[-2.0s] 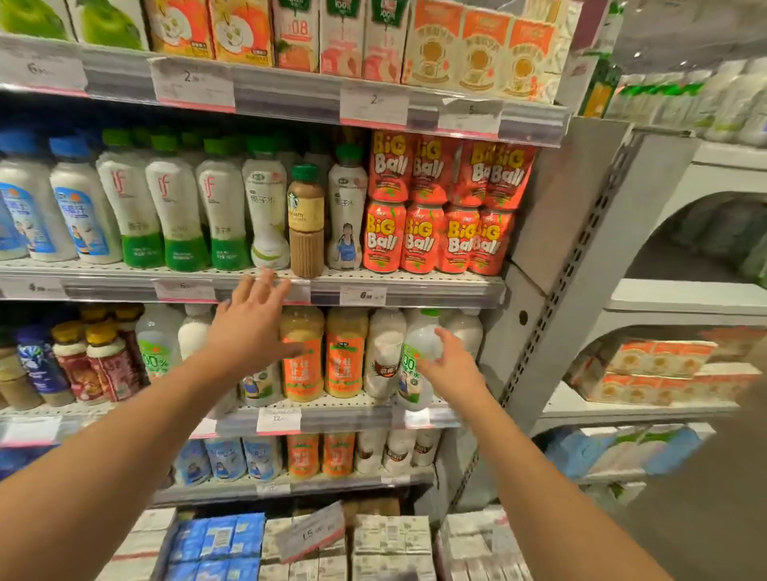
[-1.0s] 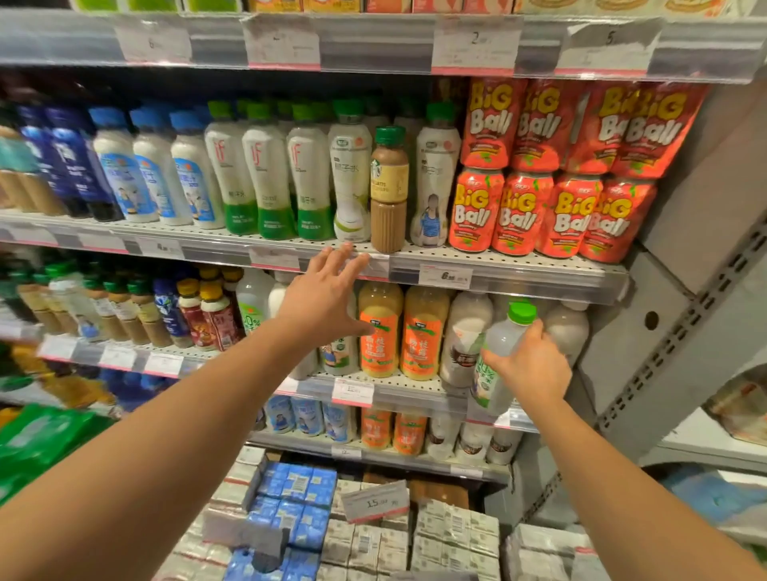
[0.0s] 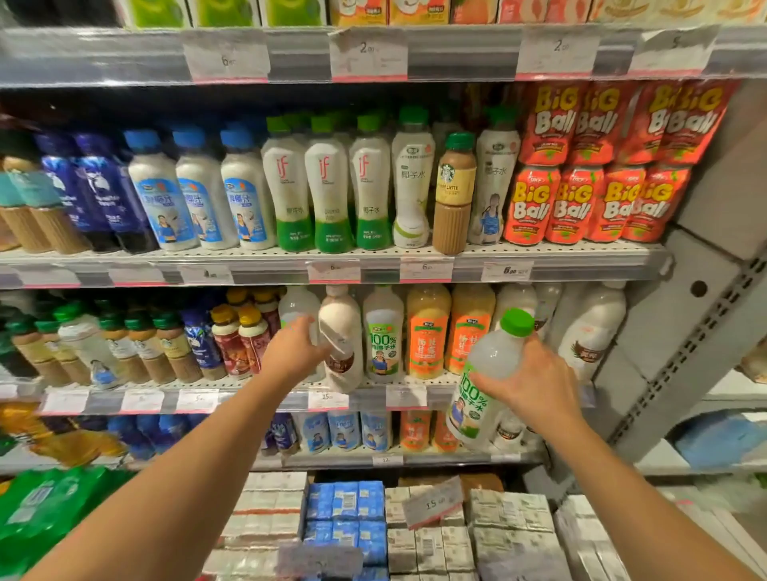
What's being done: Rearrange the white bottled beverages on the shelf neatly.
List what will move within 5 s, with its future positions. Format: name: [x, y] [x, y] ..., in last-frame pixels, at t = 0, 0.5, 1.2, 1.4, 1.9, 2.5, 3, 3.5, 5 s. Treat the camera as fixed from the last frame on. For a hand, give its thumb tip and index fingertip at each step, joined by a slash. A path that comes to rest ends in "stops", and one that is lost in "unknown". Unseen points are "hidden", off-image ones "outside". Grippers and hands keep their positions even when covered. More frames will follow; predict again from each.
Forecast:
large green-capped 100% coconut water bottle: [487, 380] [468, 388] [446, 377] [415, 367] [339, 338] [333, 337] [338, 335] stops
white-capped white coconut milk bottle: [340, 339] [339, 338] [338, 348] [318, 365] [228, 412] [212, 457] [236, 445] [257, 430] [477, 390]
large green-capped 100% coconut water bottle: [298, 314] [298, 314] [298, 314] [298, 314] [298, 314] [298, 314] [298, 314] [298, 314] [306, 334]
left hand: [331, 348]/[314, 324] [360, 323]/[322, 314] [358, 350]/[326, 327] [338, 362]/[303, 338] [244, 410]/[207, 380] [230, 457]/[197, 416] [253, 449]/[225, 409] [275, 434]/[247, 390] [315, 318]/[289, 316]
right hand: [469, 373]/[513, 344] [447, 384]/[491, 348] [425, 376]/[467, 346] [395, 371]/[430, 333] [314, 348]/[348, 314] [313, 346]/[342, 312] [323, 333]/[354, 312] [335, 327]/[355, 311] [458, 412]/[488, 371]

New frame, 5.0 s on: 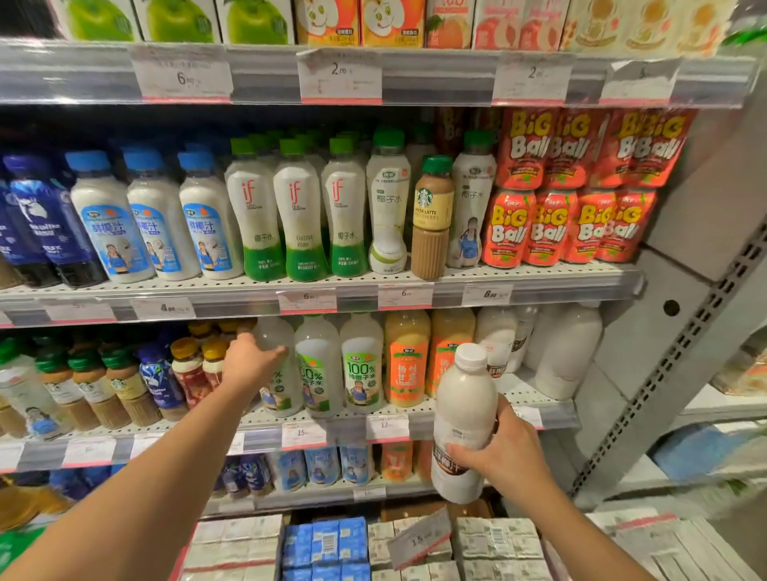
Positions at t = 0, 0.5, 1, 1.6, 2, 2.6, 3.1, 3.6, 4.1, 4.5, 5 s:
white-capped white coconut milk bottle: [463, 423] [490, 423] [494, 414] [542, 362] [534, 363] [531, 357] [534, 354] [533, 354] [533, 352] [530, 350] [539, 348]
left hand: [287, 349]/[259, 348] [292, 348]/[251, 350] [289, 354]/[248, 348] [452, 334]/[459, 294] [465, 344]/[475, 292] [476, 329]/[471, 292] [482, 322]/[466, 297] [476, 317]/[466, 283] [475, 320]/[466, 285] [473, 322]/[466, 289] [482, 323]/[478, 277]
right hand: [444, 450]/[473, 400] [467, 453]/[502, 404] [476, 438]/[505, 393] [529, 378]/[559, 356] [521, 369]/[549, 353] [519, 367]/[556, 349] [520, 370]/[560, 360] [531, 366]/[558, 361] [516, 354]/[557, 360] [522, 356]/[560, 356] [529, 366]/[545, 364]

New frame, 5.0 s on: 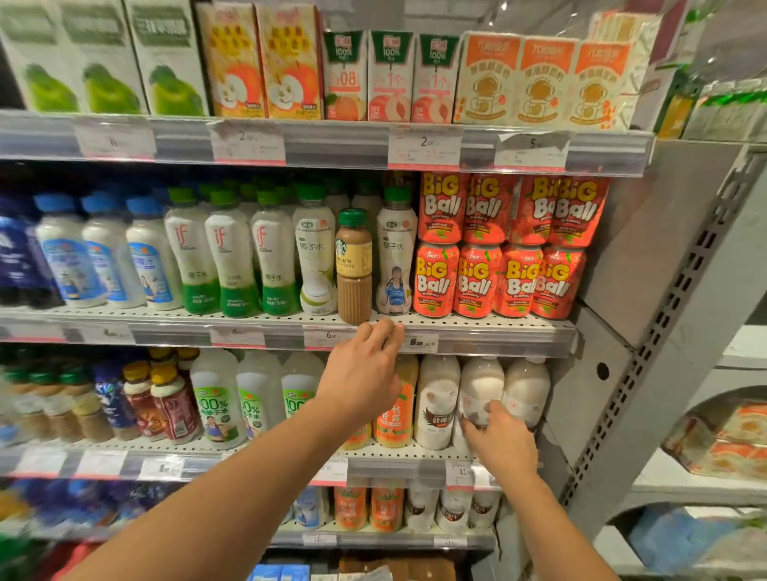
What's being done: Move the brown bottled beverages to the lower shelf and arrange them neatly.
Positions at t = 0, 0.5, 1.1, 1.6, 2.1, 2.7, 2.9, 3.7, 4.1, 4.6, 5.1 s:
white-capped white coconut milk bottle: [479, 401] [468, 416] [468, 416] [468, 416] [468, 416] [468, 416] [468, 416] hidden hidden hidden hidden
brown Starbucks latte bottle: [354, 267] [354, 267] [354, 267] [352, 269] [324, 344] [197, 486] [103, 524] outside outside outside outside
left hand: [396, 372]/[398, 325] [305, 365]/[302, 323] [268, 369]/[266, 308] [267, 378]/[265, 328] [255, 395]/[261, 350] outside/[18, 550] outside outside outside outside outside
right hand: [463, 419]/[483, 419] [388, 325]/[388, 317] [332, 245]/[348, 202] [336, 255]/[345, 213] [311, 328]/[330, 279] [158, 488]/[191, 409] [52, 530]/[95, 439] outside outside outside outside

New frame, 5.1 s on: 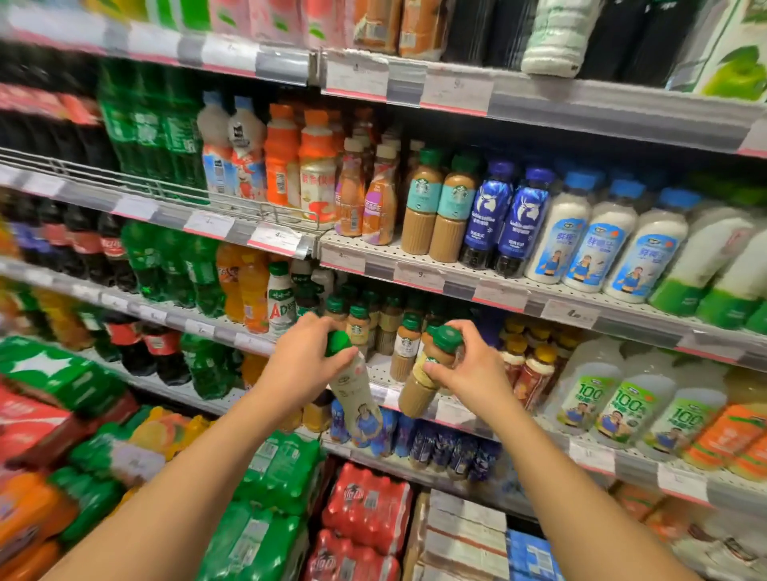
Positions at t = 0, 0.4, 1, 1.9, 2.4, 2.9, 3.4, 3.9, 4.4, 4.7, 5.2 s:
brown Starbucks latte bottle: [428, 371] [383, 336] [376, 344] [383, 340] stops
slim white coconut water bottle with green cap: [354, 389] [294, 389] [257, 396] [295, 387] [348, 402] [486, 407] [712, 420] outside outside outside outside
left hand: [357, 348]/[342, 335] [289, 333]/[285, 300] [253, 346]/[255, 320] [295, 336]/[297, 314] [357, 346]/[357, 308] [505, 336]/[506, 305] [714, 384]/[664, 334] [727, 379]/[705, 334] [647, 399]/[646, 369] [655, 401]/[649, 370] [658, 400]/[650, 373]
right hand: [424, 368]/[442, 334] [373, 331]/[393, 303] [370, 338]/[386, 299] [351, 355]/[362, 332] [322, 412]/[354, 378] [467, 404]/[497, 376] [717, 419]/[747, 402] outside outside outside outside

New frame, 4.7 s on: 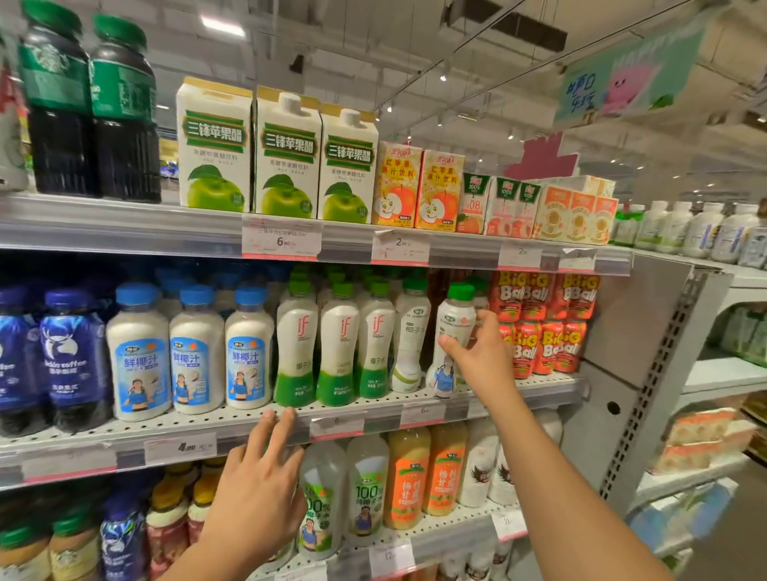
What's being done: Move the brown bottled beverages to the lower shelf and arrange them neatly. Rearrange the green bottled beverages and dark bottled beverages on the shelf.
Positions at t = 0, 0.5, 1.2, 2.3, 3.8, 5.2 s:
white AD calcium milk bottle with green cap: [8, 114] [8, 114] [8, 114] [8, 114] [8, 114] outside
left hand: [293, 516]/[288, 476] [295, 513]/[290, 479] [308, 499]/[300, 457] [107, 535]/[122, 497] outside outside
right hand: [441, 336]/[469, 317] [431, 373]/[462, 359] [435, 373]/[446, 375] [186, 485]/[188, 472] outside outside

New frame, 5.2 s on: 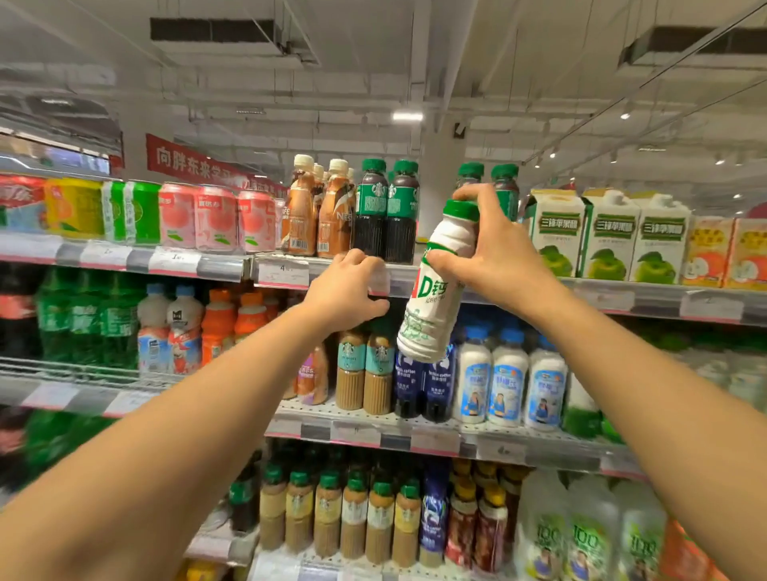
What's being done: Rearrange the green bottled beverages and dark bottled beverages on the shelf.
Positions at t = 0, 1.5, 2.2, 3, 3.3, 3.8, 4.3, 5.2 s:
white AD calcium milk bottle with green cap: [437, 281] [340, 462] [258, 489] [218, 484] [221, 484] [228, 480] [226, 476] [221, 464]
dark Starbucks black coffee bottle: [243, 498] [243, 498] [237, 498] [112, 536] [111, 545] [138, 533] [219, 501] [407, 321]
left hand: [390, 303]/[384, 262] [234, 478]/[236, 446] [234, 486]/[232, 467] [104, 521]/[101, 490] [104, 529]/[103, 497] [135, 514]/[135, 484] [223, 481]/[222, 450] [346, 326]/[352, 287]
right hand: [429, 257]/[454, 204] [335, 449]/[352, 387] [257, 490]/[281, 436] [214, 484]/[240, 455] [221, 480]/[241, 482] [236, 476]/[255, 446] [198, 529]/[224, 481] [393, 330]/[412, 313]

